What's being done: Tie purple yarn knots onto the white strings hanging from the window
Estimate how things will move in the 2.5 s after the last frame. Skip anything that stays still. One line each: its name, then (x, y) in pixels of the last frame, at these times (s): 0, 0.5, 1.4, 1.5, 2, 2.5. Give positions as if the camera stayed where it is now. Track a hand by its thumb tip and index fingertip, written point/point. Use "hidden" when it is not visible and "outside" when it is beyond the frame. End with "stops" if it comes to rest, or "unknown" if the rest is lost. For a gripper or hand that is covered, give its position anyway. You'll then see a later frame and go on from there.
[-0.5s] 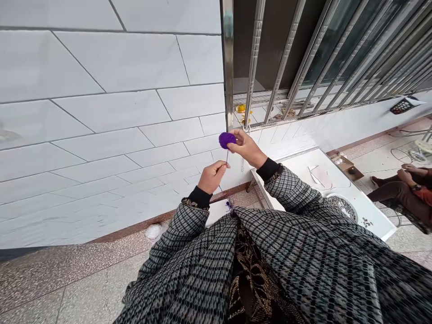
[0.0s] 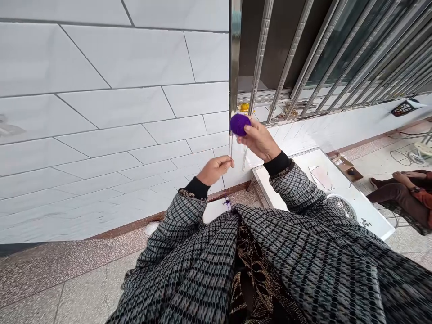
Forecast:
purple yarn ball: (240, 125) (251, 127) (230, 172) (241, 144) (238, 143) (235, 141)
left hand: (233, 164)/(231, 169) (228, 166)/(224, 171) (216, 156)/(213, 163) (215, 155)/(211, 162) (218, 157)/(212, 163) (221, 157)/(217, 163)
right hand: (238, 128)/(236, 120) (251, 128)/(242, 125) (230, 175)/(226, 161) (237, 151)/(228, 142) (236, 148)/(227, 140) (234, 145)/(226, 135)

